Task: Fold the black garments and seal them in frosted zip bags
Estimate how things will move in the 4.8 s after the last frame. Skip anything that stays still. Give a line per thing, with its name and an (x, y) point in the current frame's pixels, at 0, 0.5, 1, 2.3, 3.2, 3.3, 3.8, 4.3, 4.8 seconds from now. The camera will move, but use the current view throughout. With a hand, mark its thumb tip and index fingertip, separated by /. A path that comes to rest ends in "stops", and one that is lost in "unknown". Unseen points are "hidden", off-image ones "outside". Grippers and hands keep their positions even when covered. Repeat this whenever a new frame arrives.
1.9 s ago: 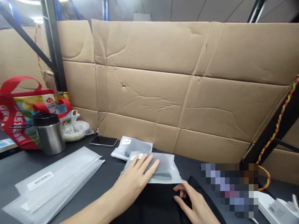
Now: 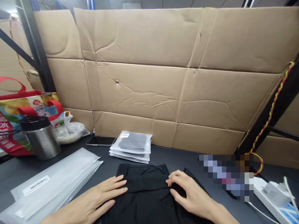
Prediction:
black garment: (144, 196) (146, 206) (145, 209) (165, 194) (165, 194) (163, 195) (140, 199) (139, 196) (150, 191)
right hand: (175, 191)/(170, 190) outside outside (186, 170)/(190, 175) (191, 174)/(206, 180) (183, 172)/(197, 178) (158, 182)/(159, 184) (172, 181)/(180, 187) (180, 176)/(189, 175)

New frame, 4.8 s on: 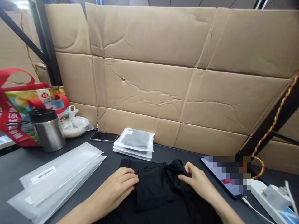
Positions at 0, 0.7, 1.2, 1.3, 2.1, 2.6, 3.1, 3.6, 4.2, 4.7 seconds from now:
black garment: (159, 185) (162, 184) (163, 183) (163, 184) (145, 187) (146, 188) (150, 180) (176, 173) (154, 198) (171, 182)
frosted zip bag: (63, 168) (63, 168) (63, 168) (63, 168) (63, 168) (63, 166) (111, 166) (131, 178) (125, 172) (129, 184)
left hand: (133, 186)/(142, 184) (144, 166)/(142, 171) (138, 188)/(150, 182) (138, 194)/(151, 185) (134, 187)/(139, 185) (75, 169)/(67, 179) (116, 176)/(114, 186) (139, 190)/(138, 198) (142, 185)/(141, 195) (145, 182)/(142, 191)
right hand: (181, 174)/(191, 174) (183, 174)/(183, 175) (186, 173)/(183, 172) (185, 171)/(182, 166) (153, 216)/(148, 179) (141, 205)/(147, 175) (155, 185)/(151, 170) (176, 177)/(174, 163) (158, 210)/(145, 188) (177, 179)/(171, 174)

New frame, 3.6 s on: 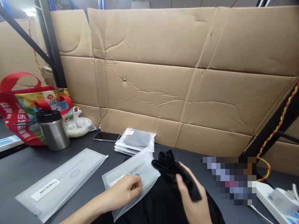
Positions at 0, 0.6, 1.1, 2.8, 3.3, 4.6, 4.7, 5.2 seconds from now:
black garment: (175, 173) (153, 197) (170, 182) (167, 168) (168, 169) (166, 172) (167, 173) (169, 168)
frosted zip bag: (131, 177) (125, 171) (129, 182) (169, 170) (171, 171) (167, 172) (168, 174) (171, 169)
left hand: (139, 189)/(138, 197) (142, 184)/(141, 194) (144, 182)/(142, 190) (171, 182)/(178, 184) (166, 182)/(171, 182) (160, 196)/(165, 198) (149, 194)/(154, 198) (166, 185)/(170, 171)
right hand: (176, 177)/(174, 163) (157, 209)/(145, 188) (176, 179)/(171, 174) (159, 183)/(151, 174) (154, 206)/(153, 185) (193, 185)/(193, 190) (195, 184)/(195, 189) (179, 186)/(164, 169)

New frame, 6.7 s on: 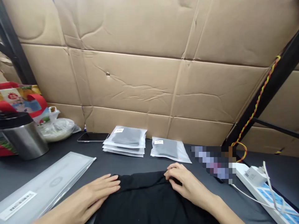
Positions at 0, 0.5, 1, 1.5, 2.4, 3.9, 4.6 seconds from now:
black garment: (145, 199) (149, 200) (153, 202) (161, 185) (154, 182) (136, 187) (168, 185)

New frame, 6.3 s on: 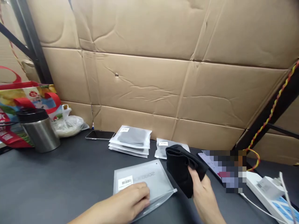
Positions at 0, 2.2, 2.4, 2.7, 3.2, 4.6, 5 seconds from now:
black garment: (183, 168) (153, 178) (150, 177) (151, 177) (147, 175) (155, 178) (169, 146)
frosted zip bag: (143, 185) (153, 179) (150, 178) (150, 178) (146, 177) (155, 178) (169, 146)
left hand: (149, 200)/(147, 209) (154, 190)/(161, 188) (149, 196)/(161, 180) (150, 199)/(164, 183) (175, 192)/(179, 189) (122, 188)/(133, 177) (130, 149)/(133, 138)
right hand: (191, 169)/(187, 156) (130, 221)/(131, 196) (157, 213)/(150, 218) (189, 199)/(177, 192) (186, 195)/(179, 189) (175, 181)/(161, 171) (171, 156)/(167, 146)

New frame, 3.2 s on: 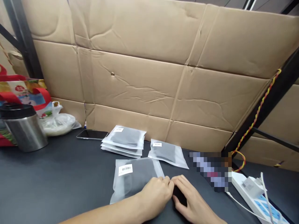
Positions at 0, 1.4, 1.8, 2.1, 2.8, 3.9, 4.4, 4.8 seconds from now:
black garment: (139, 177) (147, 179) (162, 147) stops
frosted zip bag: (138, 178) (147, 179) (162, 147) stops
left hand: (166, 193)/(170, 191) (113, 190)/(124, 178) (123, 149)/(127, 139) (122, 150)/(127, 140) (131, 186)/(141, 173) (124, 183)/(134, 171) unknown
right hand: (177, 195)/(170, 190) (166, 182)/(153, 172) (164, 157)/(160, 147) (161, 163)/(157, 151) (152, 192)/(146, 178) stops

